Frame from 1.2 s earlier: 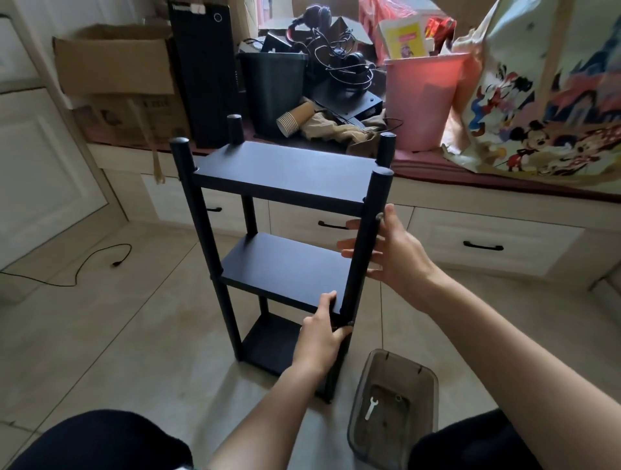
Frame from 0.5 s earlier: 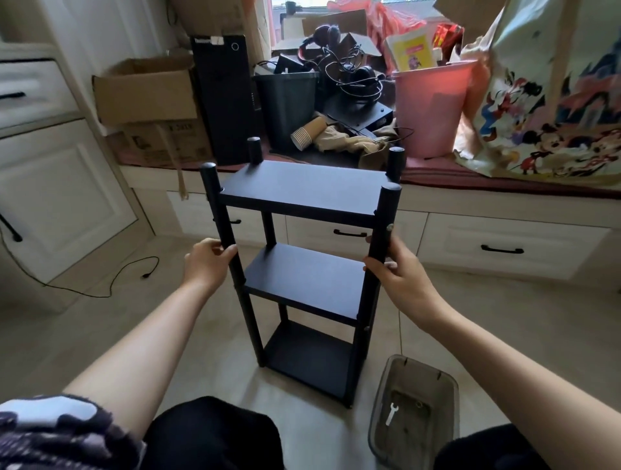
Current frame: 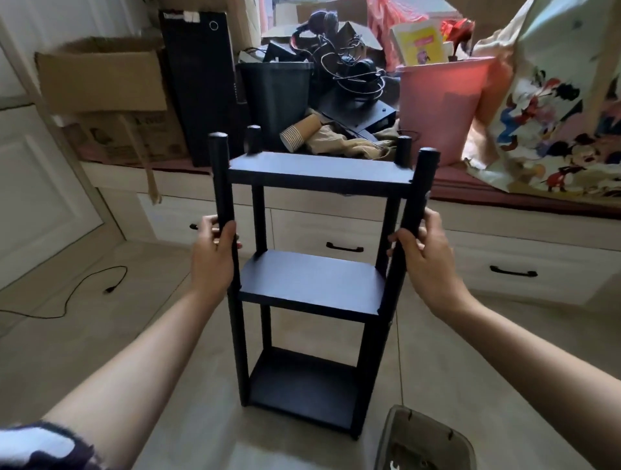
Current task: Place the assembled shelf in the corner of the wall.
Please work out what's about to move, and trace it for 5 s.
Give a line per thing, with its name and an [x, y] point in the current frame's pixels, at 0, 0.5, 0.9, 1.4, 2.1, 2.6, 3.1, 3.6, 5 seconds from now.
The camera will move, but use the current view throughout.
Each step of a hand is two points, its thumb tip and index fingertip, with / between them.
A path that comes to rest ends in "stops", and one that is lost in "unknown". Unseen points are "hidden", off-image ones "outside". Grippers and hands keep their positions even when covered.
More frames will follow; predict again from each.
black three-tier shelf: [312, 283] [321, 222] [326, 174] outside hidden hidden hidden outside outside
left hand: [230, 220]/[233, 224] [255, 159]/[264, 179] [259, 115]/[267, 148] outside unknown
right hand: [402, 228]/[404, 206] [395, 177]/[392, 180] [409, 133]/[391, 160] outside unknown

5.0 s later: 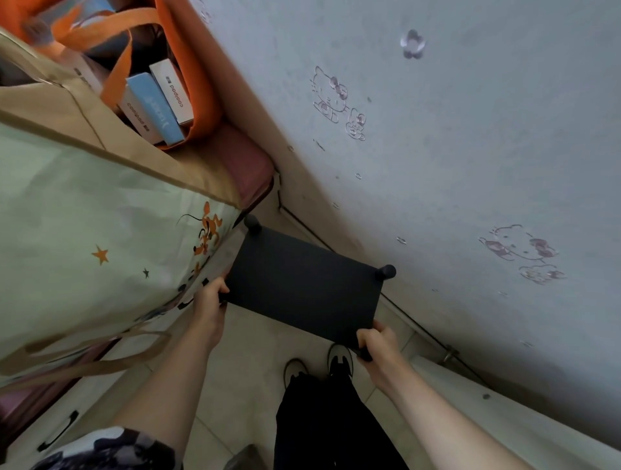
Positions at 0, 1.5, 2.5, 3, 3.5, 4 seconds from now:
black three-tier shelf: [305, 286] [301, 289] [306, 228] [307, 226] [304, 215] [304, 213]
left hand: [227, 292]/[236, 276] [288, 307]/[285, 303] [286, 236]/[284, 234] [286, 236]/[266, 230] [279, 223]/[263, 217] [279, 222]/[258, 216]
right hand: [358, 347]/[353, 329] [315, 265]/[321, 250] [341, 214]/[338, 202] [361, 237]/[361, 255] [351, 237]/[349, 248] [350, 241]/[360, 234]

